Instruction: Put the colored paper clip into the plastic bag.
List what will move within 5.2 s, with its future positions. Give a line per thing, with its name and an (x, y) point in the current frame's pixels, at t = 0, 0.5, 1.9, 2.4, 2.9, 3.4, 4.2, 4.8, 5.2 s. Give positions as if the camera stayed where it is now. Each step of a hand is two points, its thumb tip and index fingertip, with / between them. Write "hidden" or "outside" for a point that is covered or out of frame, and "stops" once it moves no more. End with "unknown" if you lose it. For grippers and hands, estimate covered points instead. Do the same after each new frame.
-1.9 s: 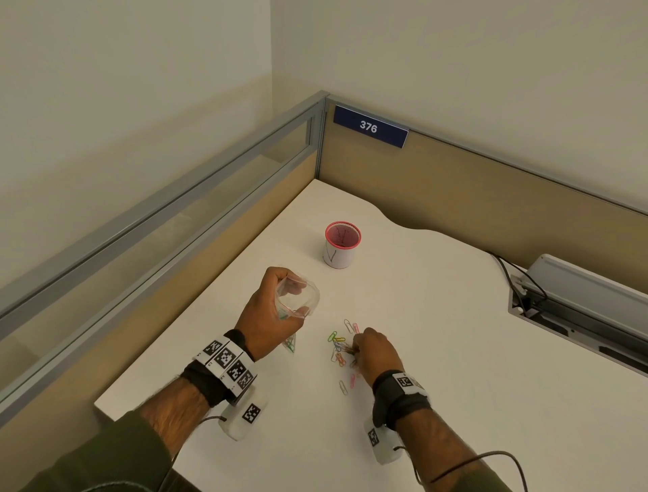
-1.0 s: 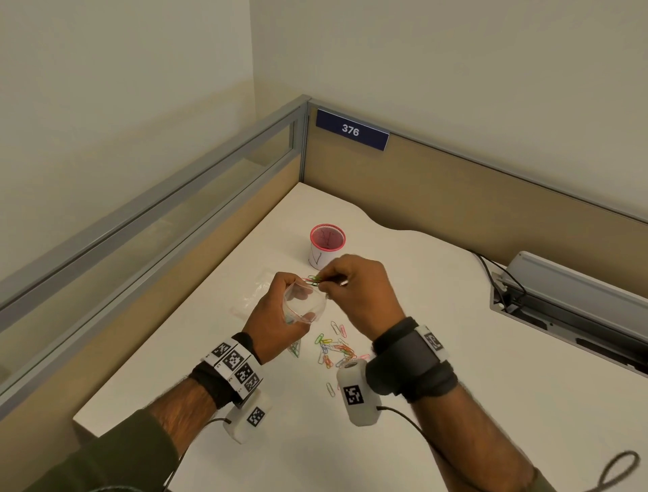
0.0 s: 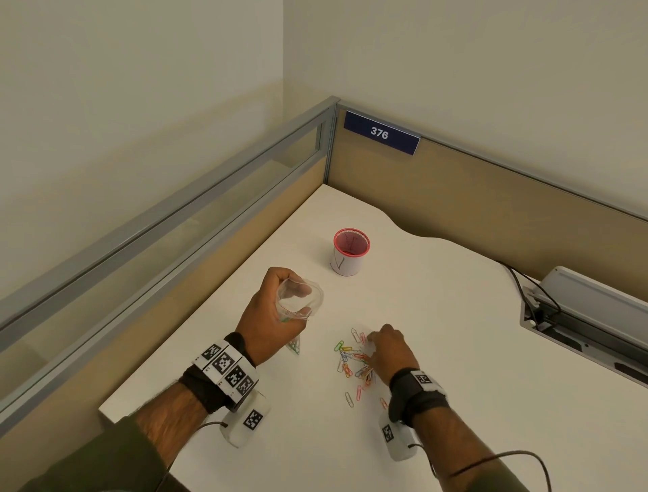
clear plastic zip bag: (298, 309) (298, 310) (306, 315) (315, 317) (323, 322) (320, 319) (305, 311) (308, 311) (320, 312)
bunch of colored paper clips: (355, 360) (343, 355) (366, 362) (370, 365) (370, 365) (370, 365) (363, 358) (369, 365) (369, 365)
left hand: (308, 315)/(298, 286) (307, 316)/(296, 286) (311, 324)/(305, 291) (322, 326)/(315, 294) (339, 327)/(327, 294) (351, 333)/(328, 292) (323, 321)/(312, 300) (323, 319)/(313, 298) (335, 316)/(323, 298)
right hand: (376, 351)/(370, 340) (348, 355)/(332, 331) (384, 382)/(375, 384) (369, 346)/(365, 349) (324, 295)/(333, 294) (332, 290)/(329, 293) (357, 373)/(365, 344) (383, 350)/(376, 350) (387, 299)/(384, 295)

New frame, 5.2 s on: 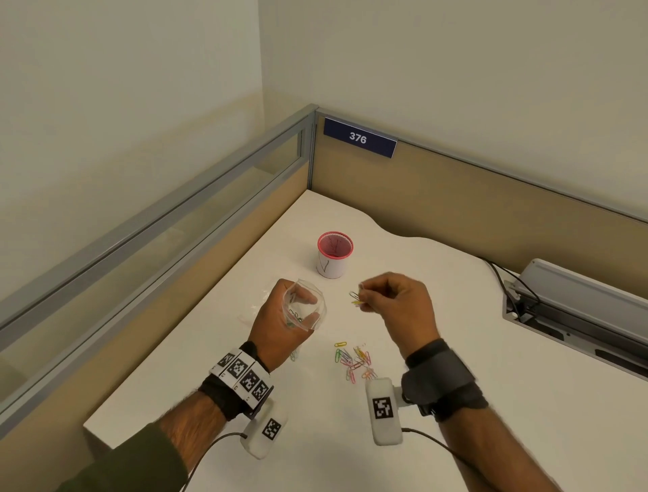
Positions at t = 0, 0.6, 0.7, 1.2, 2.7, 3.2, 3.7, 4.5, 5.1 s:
clear plastic zip bag: (303, 312) (305, 313) (305, 312) (285, 312) (286, 313) (284, 311) (289, 310) (292, 315) (277, 312)
bunch of colored paper clips: (353, 361) (353, 361) (353, 361) (353, 361) (341, 365) (334, 358) (333, 359) (333, 359) (330, 350)
left hand: (317, 316)/(305, 299) (322, 320)/(312, 296) (318, 316)/(308, 301) (300, 318)/(291, 300) (300, 318)/(291, 299) (298, 318)/(289, 296) (302, 318)/(292, 297) (313, 313)/(300, 300) (289, 319)/(279, 300)
right hand: (367, 296)/(364, 292) (310, 282)/(301, 279) (340, 272)/(330, 269) (370, 365)/(359, 358) (345, 394)/(346, 354) (349, 361)/(347, 360) (357, 351)/(355, 354) (296, 296)/(289, 292) (329, 356)/(326, 343)

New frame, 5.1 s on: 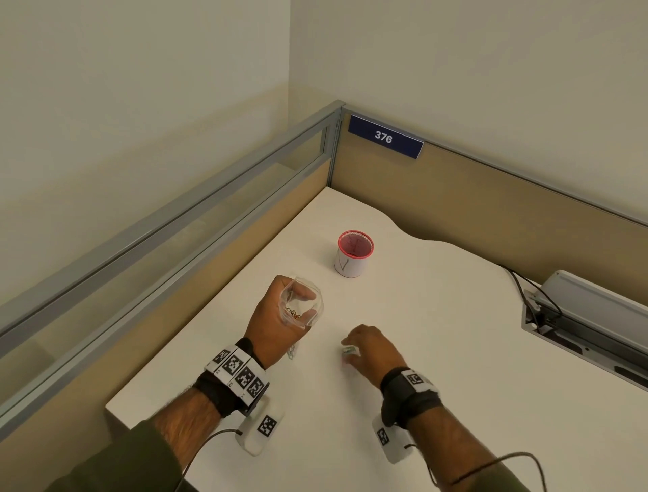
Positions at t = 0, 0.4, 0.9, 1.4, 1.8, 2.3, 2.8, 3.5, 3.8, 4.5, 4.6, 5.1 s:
clear plastic zip bag: (301, 309) (295, 305) (300, 309) (304, 308) (307, 310) (313, 316) (311, 311) (303, 308) stops
bunch of colored paper clips: (349, 351) (363, 359) (363, 364) (359, 370) (359, 370) (359, 370) (359, 370) (359, 370) (354, 366) (347, 374) (346, 375) (345, 387)
left hand: (311, 317)/(303, 297) (307, 311)/(299, 291) (313, 317)/(306, 296) (317, 316)/(308, 294) (319, 318)/(310, 298) (333, 315)/(321, 300) (325, 320)/(314, 301) (317, 316)/(308, 296) stops
right hand: (346, 356)/(343, 343) (368, 356)/(363, 355) (364, 373)/(365, 359) (372, 359)/(369, 359) (380, 335)/(373, 333) (318, 295)/(312, 292) (375, 307)/(367, 301) (372, 384)/(381, 371) (367, 356)/(363, 351) (362, 384)/(345, 361) (358, 381)/(344, 369) (367, 365)/(359, 364)

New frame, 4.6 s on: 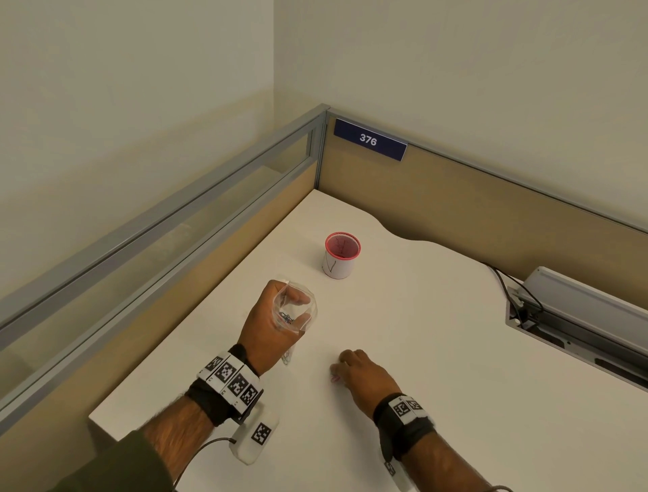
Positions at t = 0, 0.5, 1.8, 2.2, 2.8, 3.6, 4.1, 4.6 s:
bunch of colored paper clips: (335, 375) (335, 387) (335, 387) (335, 387) (337, 390) (352, 375) (319, 302) hidden
right hand: (348, 381)/(334, 370) (356, 365)/(348, 364) (390, 356)/(382, 347) (358, 379)/(345, 374) (340, 400)/(336, 382) (359, 369)/(356, 373) (324, 303)/(322, 301) (347, 293)/(340, 291)

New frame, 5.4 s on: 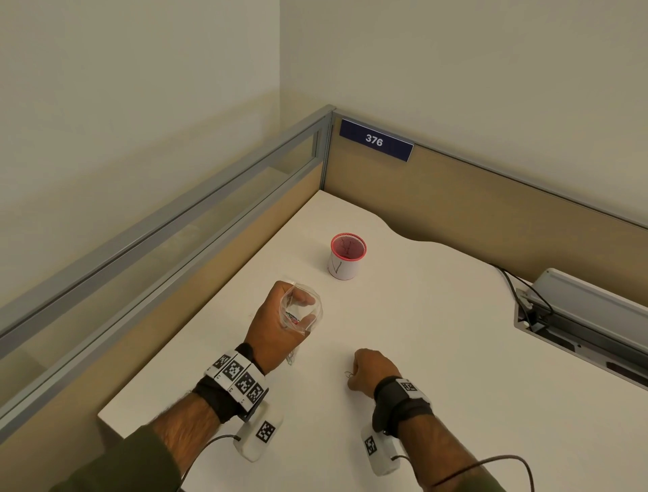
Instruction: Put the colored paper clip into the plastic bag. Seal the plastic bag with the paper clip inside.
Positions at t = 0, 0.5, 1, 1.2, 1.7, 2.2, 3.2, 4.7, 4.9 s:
clear plastic zip bag: (300, 314) (301, 315) (297, 312) (299, 313) (302, 315) (307, 315) (332, 331) (327, 342) (329, 343)
bunch of colored paper clips: hidden hidden hidden hidden hidden hidden (333, 337) (329, 349) (333, 361)
left hand: (313, 320)/(304, 302) (314, 321)/(305, 301) (309, 319)/(300, 298) (311, 320)/(302, 301) (314, 321)/(306, 301) (323, 321)/(312, 297) (310, 319)/(314, 293) (312, 317)/(311, 316) (305, 311)/(304, 312)
right hand: (353, 380)/(357, 371) (354, 372)/(357, 366) (354, 377)/(355, 368) (360, 374)/(359, 370) (353, 331)/(351, 332) (318, 298)/(320, 296) (343, 301)/(339, 306) (341, 355)/(337, 345) (340, 343)/(338, 338)

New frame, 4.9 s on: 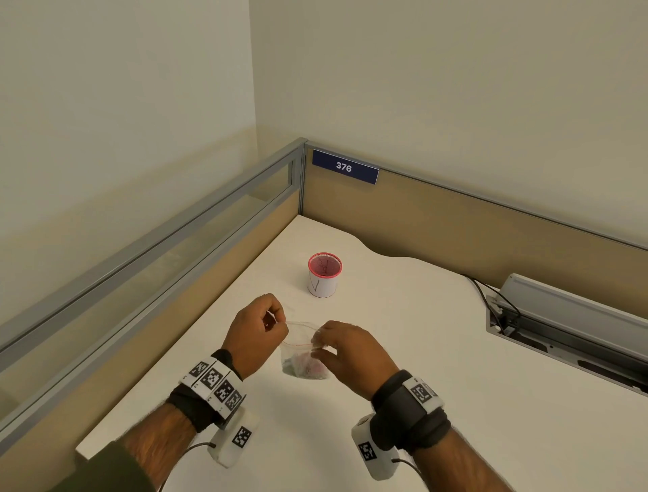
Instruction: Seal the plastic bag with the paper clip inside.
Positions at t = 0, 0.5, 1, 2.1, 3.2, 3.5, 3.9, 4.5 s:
clear plastic zip bag: (304, 352) (299, 342) (294, 341) (312, 343) (304, 351) (299, 353) stops
bunch of colored paper clips: (305, 365) (300, 357) (289, 355) (314, 355) (305, 357) (298, 362) stops
left hand: (281, 323)/(279, 324) (290, 327)/(293, 320) (286, 321)/(292, 319) (289, 323)/(288, 320) (296, 331)/(298, 325) stops
right hand: (313, 350)/(312, 347) (314, 329)/(314, 330) (328, 326)/(329, 313) (332, 327)/(329, 327) (306, 327)/(307, 327) (309, 328)/(310, 328) (302, 329)/(301, 326) (296, 330)/(299, 331)

